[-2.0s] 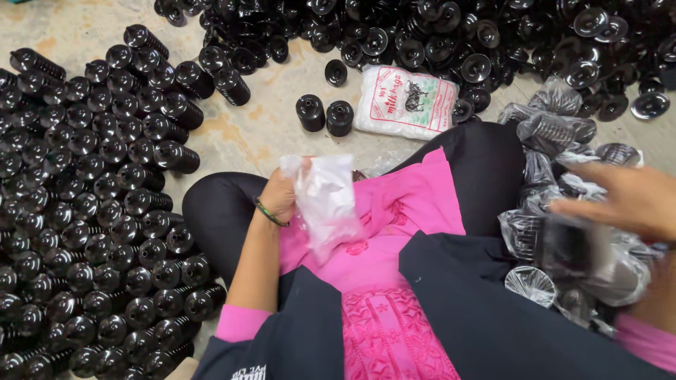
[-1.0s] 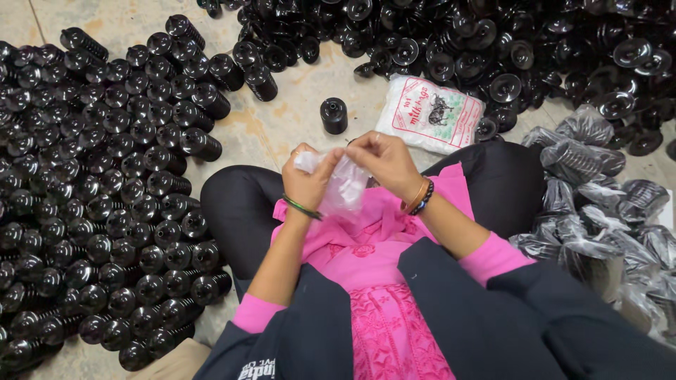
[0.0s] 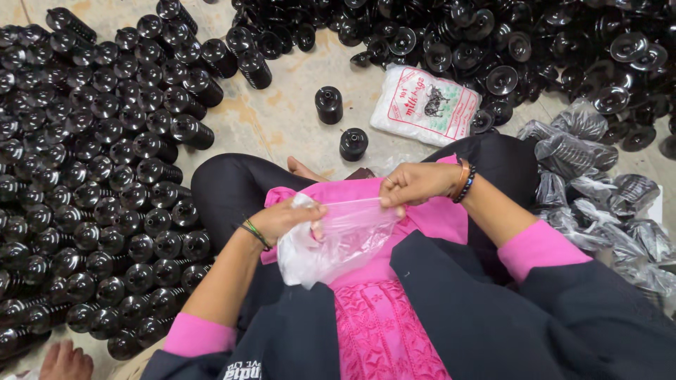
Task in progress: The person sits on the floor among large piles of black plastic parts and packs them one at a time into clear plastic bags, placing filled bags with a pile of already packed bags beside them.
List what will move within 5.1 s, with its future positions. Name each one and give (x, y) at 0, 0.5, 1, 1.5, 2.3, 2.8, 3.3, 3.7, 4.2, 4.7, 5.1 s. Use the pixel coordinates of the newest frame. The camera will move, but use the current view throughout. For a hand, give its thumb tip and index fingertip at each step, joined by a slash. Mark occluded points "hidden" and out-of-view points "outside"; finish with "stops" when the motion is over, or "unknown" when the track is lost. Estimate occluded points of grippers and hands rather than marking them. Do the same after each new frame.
bunch of clear plastic bags: (312, 248) (348, 183) (351, 183) (318, 179) (340, 213) (348, 199) (337, 204) (342, 204) (349, 209) (324, 209) (331, 212)
stack of black plastic discs: (354, 144) (354, 144) (354, 134) (369, 154) (368, 190) (368, 215) (358, 200) (350, 189) (341, 175) (331, 183) (339, 193)
clear plastic bag: (355, 224) (356, 127) (356, 141) (362, 145) (356, 167) (363, 183) (346, 166) (345, 164) (343, 161) (336, 162) (342, 171)
left hand: (321, 208)/(321, 222) (344, 135)/(346, 142) (336, 133)/(330, 135) (327, 131)/(333, 130) (348, 152)/(351, 158) (350, 158)/(338, 165) (342, 166)/(337, 167) (340, 182)/(339, 170) (332, 158)/(333, 159) (325, 152)/(319, 158) (349, 166)/(339, 165)
right hand: (388, 201)/(388, 209) (363, 135)/(364, 140) (356, 155)/(366, 142) (385, 117)/(384, 115) (359, 152)/(363, 151) (351, 173)/(358, 165) (352, 178)/(349, 172) (346, 171)/(353, 170) (345, 177)/(340, 159) (354, 156)/(361, 156) (353, 161)/(349, 157)

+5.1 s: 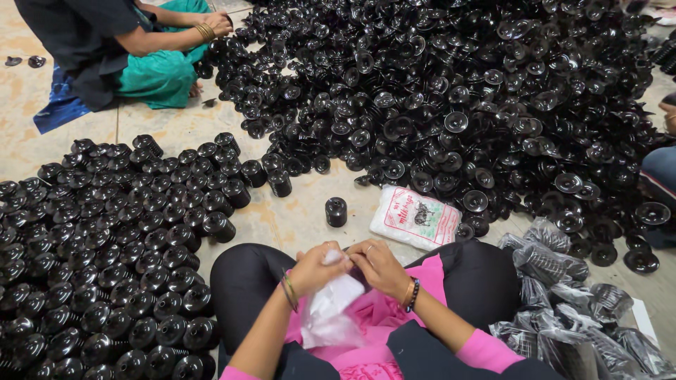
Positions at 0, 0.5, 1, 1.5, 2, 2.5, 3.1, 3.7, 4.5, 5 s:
bunch of clear plastic bags: (331, 308) (345, 294) (333, 299) (337, 305) (333, 297) (326, 279) (321, 288) (337, 257) (346, 276) (341, 279)
stack of black plastic discs: (343, 269) (349, 281) (356, 293) (347, 273) (337, 253) (525, 337) hidden hidden hidden hidden
clear plastic bag: (343, 268) (349, 278) (355, 289) (347, 271) (338, 253) (520, 326) hidden hidden hidden hidden
left hand: (350, 264)/(341, 262) (347, 260)/(341, 257) (342, 265)/(334, 263) (335, 255)/(334, 255) (335, 253)/(330, 257) (316, 227)/(323, 233) (309, 247)/(310, 248) (336, 229)/(328, 237) (341, 234)/(341, 233) (340, 238)/(339, 247)
right hand: (354, 258)/(350, 255) (351, 262)/(349, 258) (349, 268)/(347, 267) (349, 263)/(348, 255) (359, 264)/(353, 250) (496, 314)/(494, 287) (326, 224)/(322, 199) (353, 235)/(349, 223) (359, 233)/(357, 235) (362, 233)/(361, 239)

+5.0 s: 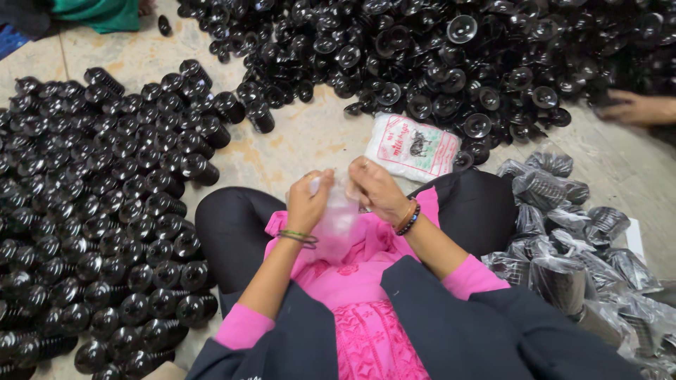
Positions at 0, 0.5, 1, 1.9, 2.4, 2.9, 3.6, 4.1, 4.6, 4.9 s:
bunch of clear plastic bags: (334, 216) (289, 268) (335, 219) (346, 216) (296, 214) (326, 236) (334, 231) (331, 236) (337, 232) (338, 244)
stack of black plastic discs: hidden (352, 184) (352, 184) (349, 172) (348, 163) (350, 189) (353, 227) (341, 190) stops
clear plastic bag: hidden (338, 241) (344, 187) (347, 172) (349, 167) (346, 193) (351, 217) (340, 190) stops
left hand: (330, 175)/(330, 184) (304, 230)/(309, 236) (335, 170)/(330, 182) (330, 165)/(329, 168) (318, 173)/(316, 172) (340, 179)/(344, 180) (342, 190)/(330, 194) (329, 193)/(329, 196) (342, 201)/(334, 199) (330, 187)/(326, 191)
right hand: (354, 169)/(353, 175) (368, 227)/(369, 230) (352, 165)/(357, 171) (357, 181)/(362, 179) (386, 170)/(384, 166) (354, 206)/(352, 199) (346, 198)/(344, 192) (348, 200)/(350, 195) (349, 197)/(352, 195) (349, 188)/(348, 171)

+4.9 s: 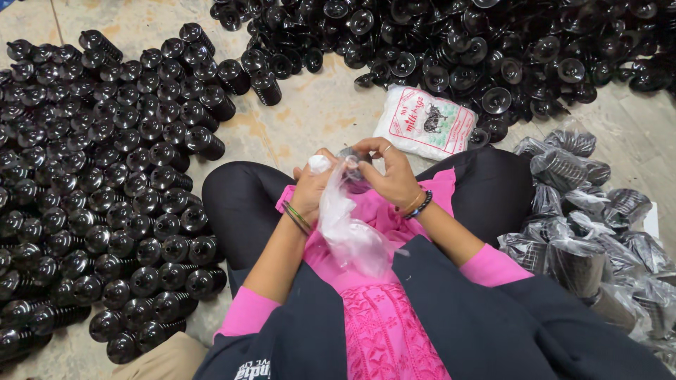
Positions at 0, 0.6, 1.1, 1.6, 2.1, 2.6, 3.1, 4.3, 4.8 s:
bunch of clear plastic bags: (346, 222) (327, 214) (348, 213) (344, 206) (347, 204) (341, 218) (341, 217) (344, 221) (344, 223)
stack of black plastic discs: (266, 88) (266, 88) (266, 88) (266, 88) (266, 88) (266, 88) (266, 88) (273, 94) (307, 129)
stack of black plastic discs: (233, 77) (233, 77) (233, 77) (233, 77) (233, 77) (233, 77) (233, 77) (242, 80) (287, 116)
stack of black plastic discs: (255, 63) (255, 63) (255, 63) (255, 63) (255, 63) (255, 63) (255, 63) (250, 55) (298, 86)
left hand: (339, 164)/(334, 167) (324, 165)/(320, 171) (357, 175)/(347, 175) (346, 171)/(337, 176) (346, 181)/(345, 173) (343, 165)/(339, 167) (341, 172)/(342, 172) (342, 164)/(336, 174) (351, 171)/(355, 177)
right hand: (360, 164)/(358, 147) (363, 161)/(370, 162) (361, 164)/(363, 161) (354, 175)/(357, 169) (356, 173)/(359, 171) (351, 172)/(351, 165) (358, 193)/(359, 165) (244, 90)/(240, 53) (290, 130)/(282, 103)

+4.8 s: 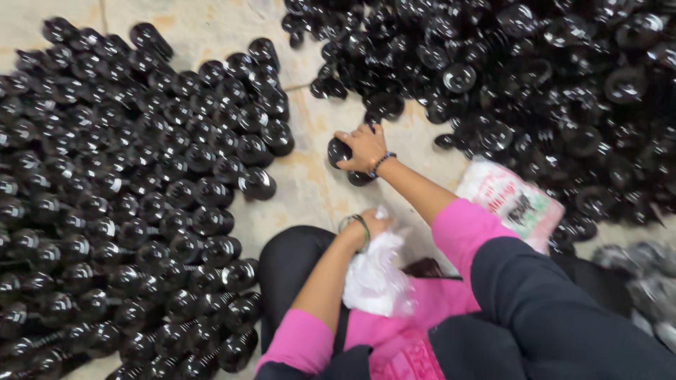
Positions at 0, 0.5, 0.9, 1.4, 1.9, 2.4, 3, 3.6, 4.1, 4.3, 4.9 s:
bunch of clear plastic bags: (376, 274) (353, 255) (350, 286) (382, 297) (385, 307) (388, 311) (388, 313) (382, 276) (367, 269) stops
stack of black plastic discs: (360, 172) (404, 220) (404, 220) (424, 239) (436, 267) (451, 292) (472, 319) (440, 243) (463, 254) stops
stack of black plastic discs: (340, 152) (382, 192) (369, 187) hidden hidden hidden hidden (440, 255) stops
stack of black plastic discs: (369, 135) (428, 203) stops
left hand: (394, 220)/(395, 224) (361, 198)/(366, 205) (357, 242)/(360, 239) (398, 253)/(377, 205) (402, 270)/(378, 217) (408, 275)/(381, 222) (410, 273)/(382, 218) (413, 250)/(403, 220) (393, 231)/(383, 228) stops
right hand: (339, 166)/(336, 135) (391, 197)/(409, 159) (367, 199)/(361, 167) (443, 251)/(436, 202) (437, 248)/(430, 210) (427, 259)/(431, 216) (426, 269)/(438, 215) (416, 223)/(426, 190) (447, 230)/(462, 203) outside/(540, 315) (569, 324)/(594, 301)

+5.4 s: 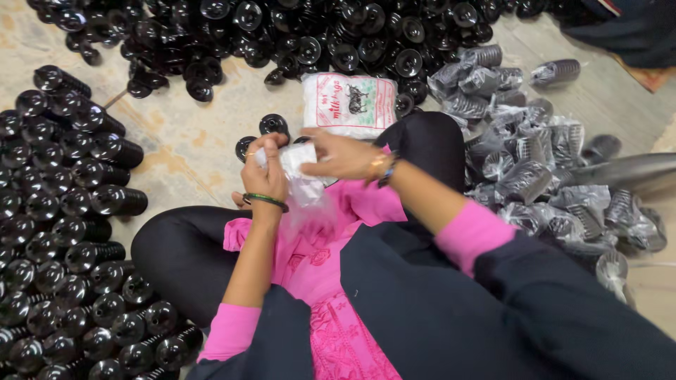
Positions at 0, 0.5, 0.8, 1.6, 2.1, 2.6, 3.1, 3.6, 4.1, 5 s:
bunch of clear plastic bags: (302, 190) (300, 203) (304, 213) (302, 258) (299, 227) (324, 191) (287, 223) (316, 221) (320, 236) (311, 224)
stack of black plastic discs: (302, 142) (302, 142) (302, 142) (302, 142) (302, 142) (304, 153) (303, 186) (306, 196) (310, 209) (292, 195)
clear plastic bag: hidden hidden hidden (320, 214) (316, 164) (309, 158) (312, 184) (300, 168) (311, 185) (300, 181)
left hand: (269, 144)/(276, 140) (270, 169)/(267, 175) (275, 170)/(263, 178) (287, 218)/(297, 219) (288, 156)/(302, 161) (296, 159)/(286, 163) (280, 167)/(285, 167) (294, 161)/(298, 164) (299, 182)/(292, 183) (298, 192)/(291, 192)
right hand: (305, 170)/(307, 132) (292, 155)/(288, 149) (298, 157)/(297, 157) (315, 180)/(318, 188) (328, 150)/(333, 156) (317, 156)/(320, 158) (320, 140)/(321, 143) (315, 184)/(315, 179) (312, 196)/(296, 167) (309, 184)/(309, 178)

